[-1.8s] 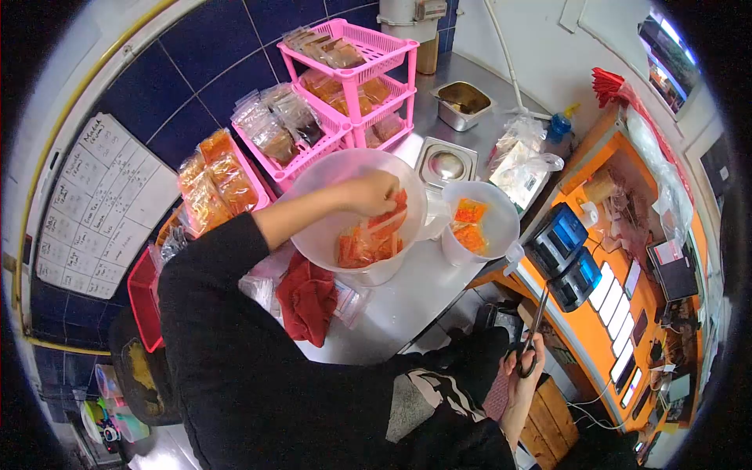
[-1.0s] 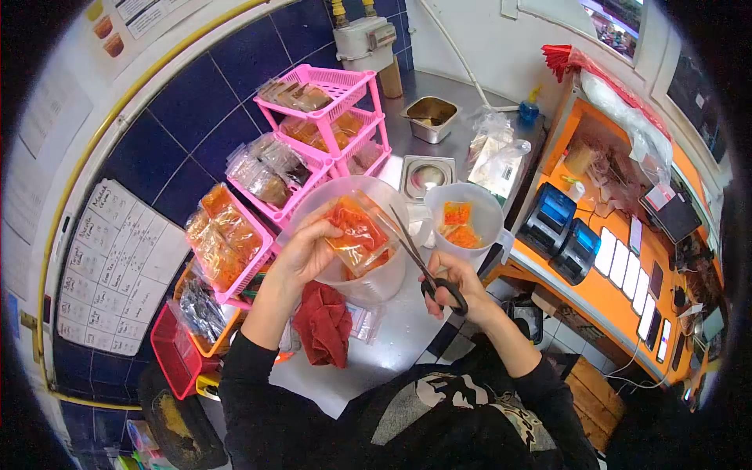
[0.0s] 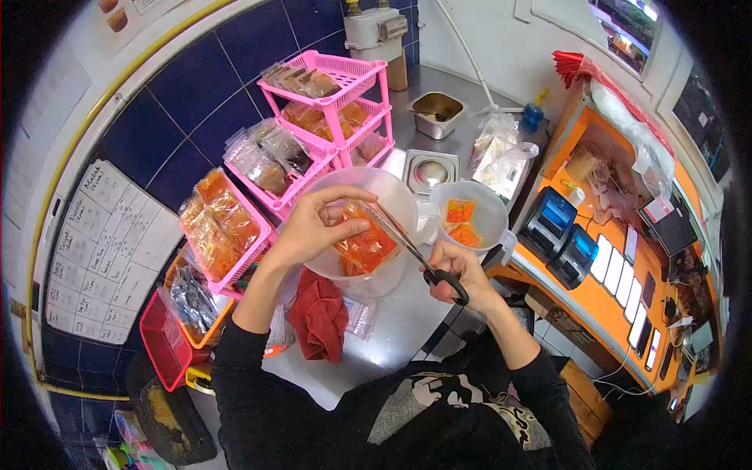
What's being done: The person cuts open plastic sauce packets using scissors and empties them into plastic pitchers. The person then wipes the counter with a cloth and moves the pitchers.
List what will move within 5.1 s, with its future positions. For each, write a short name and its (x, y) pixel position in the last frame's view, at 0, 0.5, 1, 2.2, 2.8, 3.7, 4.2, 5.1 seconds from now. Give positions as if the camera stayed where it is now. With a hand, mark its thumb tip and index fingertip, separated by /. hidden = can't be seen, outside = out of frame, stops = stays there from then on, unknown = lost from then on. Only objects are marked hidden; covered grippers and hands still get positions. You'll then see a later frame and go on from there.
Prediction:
black-handled scissors: (423, 262) (426, 265) (447, 283) (521, 354) (519, 376) (519, 358) (517, 353) (528, 338)
orange sauce packet: (364, 243) (357, 242) (380, 246) (447, 303) (449, 334) (470, 348) (467, 339) (465, 317)
left hand: (366, 224)/(373, 194) (369, 229)/(379, 200) (397, 241)/(403, 218) (498, 323)/(513, 299) (502, 354)/(513, 334) (519, 360)/(526, 347) (504, 344)/(516, 323) (510, 324)/(524, 304)
right hand: (426, 289)/(435, 267) (432, 295)/(436, 269) (454, 320)/(462, 292) (527, 387)/(533, 342) (528, 402)/(530, 357) (538, 374)/(518, 338) (551, 378)/(516, 329) (554, 365)/(538, 314)

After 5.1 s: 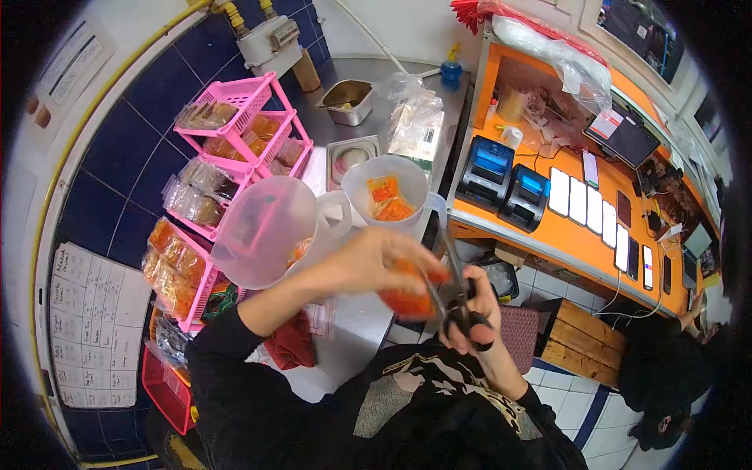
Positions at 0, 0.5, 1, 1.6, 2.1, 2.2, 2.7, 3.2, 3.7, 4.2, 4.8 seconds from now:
black-handled scissors: (455, 301) (505, 284) (494, 273) (477, 262) (361, 283) (342, 281) (322, 261) (306, 251) (318, 247) (321, 245) (323, 254)
orange sauce packet: (409, 291) (391, 211) stops
orange sauce packet: hidden hidden hidden (302, 251) (270, 218) (263, 213) (248, 222) (253, 240) (261, 236) (263, 233) (275, 231)
left hand: (422, 292)/(437, 266) (340, 186)/(344, 173) (316, 244)/(319, 237) (299, 234)/(303, 234) (257, 219)/(262, 195) (250, 217)/(260, 192) (236, 238)/(237, 202) (235, 220)/(227, 230) (244, 216)/(245, 204) (249, 215)/(252, 202) (267, 226)/(257, 215)
right hand: (489, 326)/(466, 271) (523, 308)/(505, 265) (503, 287)/(495, 266) (487, 263)/(475, 258) (374, 293)/(363, 289) (356, 291)/(343, 294) (335, 276)/(334, 274) (312, 274)/(319, 258) (322, 270)/(328, 250) (326, 267)/(330, 251) (328, 282)/(333, 256)

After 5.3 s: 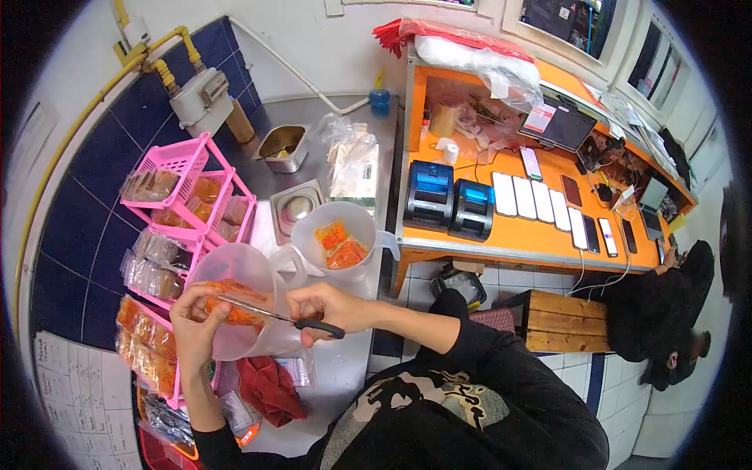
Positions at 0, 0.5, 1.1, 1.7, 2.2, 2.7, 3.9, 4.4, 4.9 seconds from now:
black-handled scissors: (288, 320) (291, 329) (347, 357) (399, 373) (436, 388) (441, 389) (423, 364) (478, 322) (454, 309)
orange sauce packet: (236, 304) (240, 321) (293, 344) (367, 347) (405, 362) (411, 365) (409, 355) (328, 255) (342, 250)
left hand: (230, 305)/(218, 289) (234, 316)/(225, 293) (288, 362)/(276, 326) (374, 391)/(375, 352) (423, 405)/(434, 371) (424, 399)/(437, 363) (415, 372)/(427, 345) (310, 264)/(312, 247) (277, 311)/(283, 299)
right hand: (298, 344)/(301, 318) (311, 357)/(309, 327) (363, 388)/(352, 324) (435, 409)/(407, 328) (475, 423)/(433, 314) (482, 424)/(435, 311) (458, 397)/(446, 292) (484, 344)/(481, 291) (462, 330)/(464, 299)

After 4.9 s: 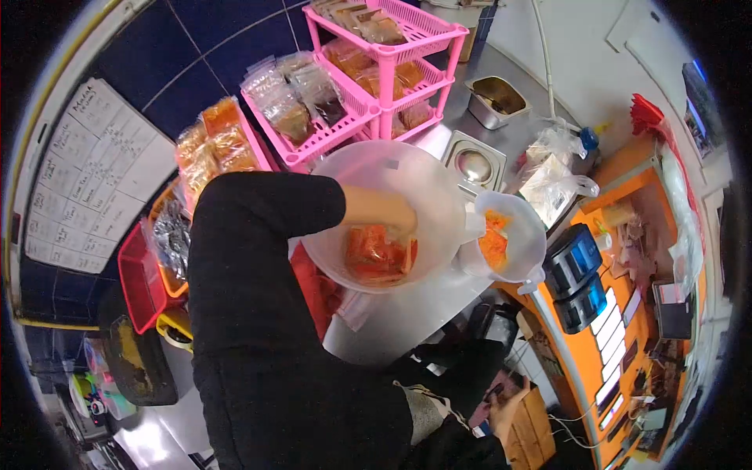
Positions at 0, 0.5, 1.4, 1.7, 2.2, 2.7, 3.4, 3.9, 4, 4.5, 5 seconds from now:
black-handled scissors: (527, 378) (514, 352) (435, 334) (441, 334) (460, 338) (465, 345) (465, 362) (479, 347) (474, 349) (459, 326) (441, 314)
orange sauce packet: hidden (377, 253) (395, 212) (401, 214) (432, 218) (418, 235) (409, 265) (426, 241) (425, 256) (409, 243) (404, 242)
left hand: (388, 240)/(400, 232) (420, 248)/(414, 250) (368, 183)/(402, 158) (372, 184)/(409, 159) (397, 182)/(432, 163) (410, 204)/(413, 179) (410, 232)/(405, 205) (420, 218)/(420, 205) (420, 227)/(421, 213) (412, 221)/(410, 204) (409, 224)/(404, 204)
right hand: (502, 388)/(532, 371) (498, 369)/(526, 349) (424, 377)/(438, 344) (428, 377)/(446, 345) (443, 377)/(461, 341) (447, 377)/(469, 346) (452, 387)/(469, 361) (464, 379)/(475, 348) (462, 379)/(473, 347) (450, 355)/(459, 318) (432, 340)/(447, 307)

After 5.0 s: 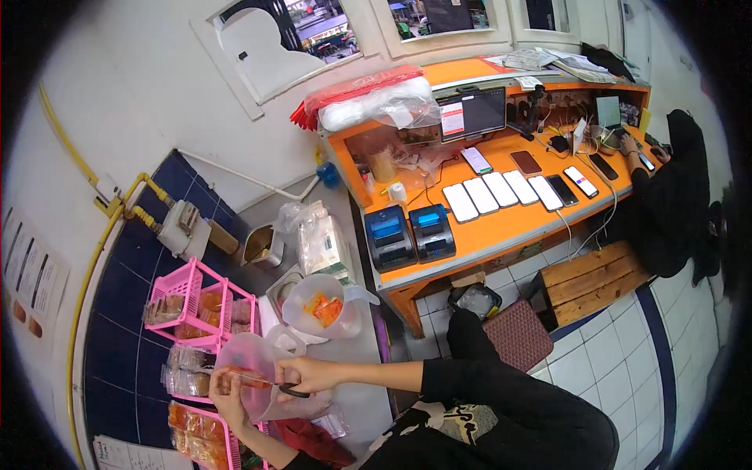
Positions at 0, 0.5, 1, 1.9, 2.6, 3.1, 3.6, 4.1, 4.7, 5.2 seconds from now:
black-handled scissors: (276, 384) (279, 382) (281, 384) (293, 394) (289, 384) (290, 383) (293, 386) (290, 385) (279, 377) (281, 378)
left hand: (235, 372)/(227, 368) (245, 373)/(231, 364) (253, 378)/(240, 371) (254, 378)/(240, 368) (261, 379)/(249, 371) (257, 377)/(246, 369) (256, 378)/(246, 372) (256, 379)/(247, 373) (248, 381)/(240, 372) (249, 382)/(240, 373)
right hand: (282, 397)/(285, 378) (280, 391)/(290, 379) (285, 391)/(294, 380) (298, 404)/(304, 389) (293, 389)/(301, 381) (292, 386)/(302, 381) (295, 388)/(305, 384) (293, 387)/(301, 382) (288, 376)/(296, 371) (287, 377)/(297, 373)

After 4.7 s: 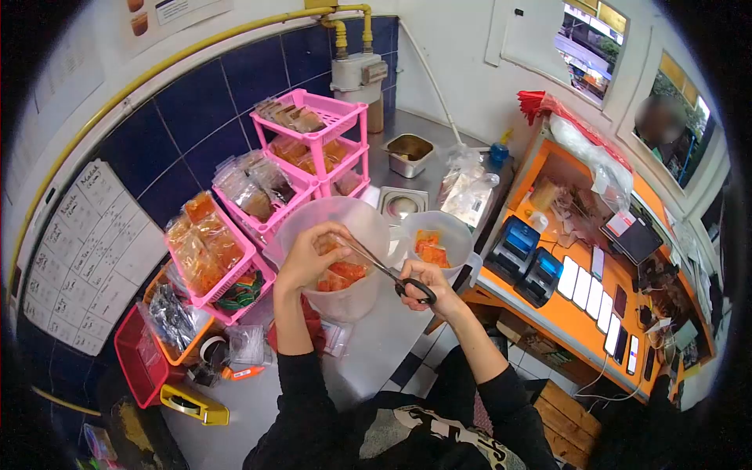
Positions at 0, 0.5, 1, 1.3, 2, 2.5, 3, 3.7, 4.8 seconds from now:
black-handled scissors: (390, 274) (397, 278) (397, 278) (397, 277) (389, 274) (384, 272) (391, 276) (437, 334) (494, 354)
orange sauce packet: (342, 258) (351, 260) (351, 261) (349, 265) (343, 261) (342, 259) (349, 254) (399, 321) (474, 335)
left hand: (349, 249)/(349, 234) (351, 251)/(346, 235) (352, 254)/(354, 237) (354, 255)/(356, 238) (353, 258)/(356, 239) (356, 261)/(359, 245) (356, 258)/(367, 238) (404, 330)/(422, 297) (478, 335)/(496, 301)
right hand: (404, 282)/(410, 283) (405, 283)/(411, 286) (406, 281)/(410, 282) (406, 278)/(411, 283) (400, 283)/(401, 276) (394, 284)/(396, 274) (426, 296)/(404, 281) (479, 368)/(455, 305) (515, 385)/(513, 333)

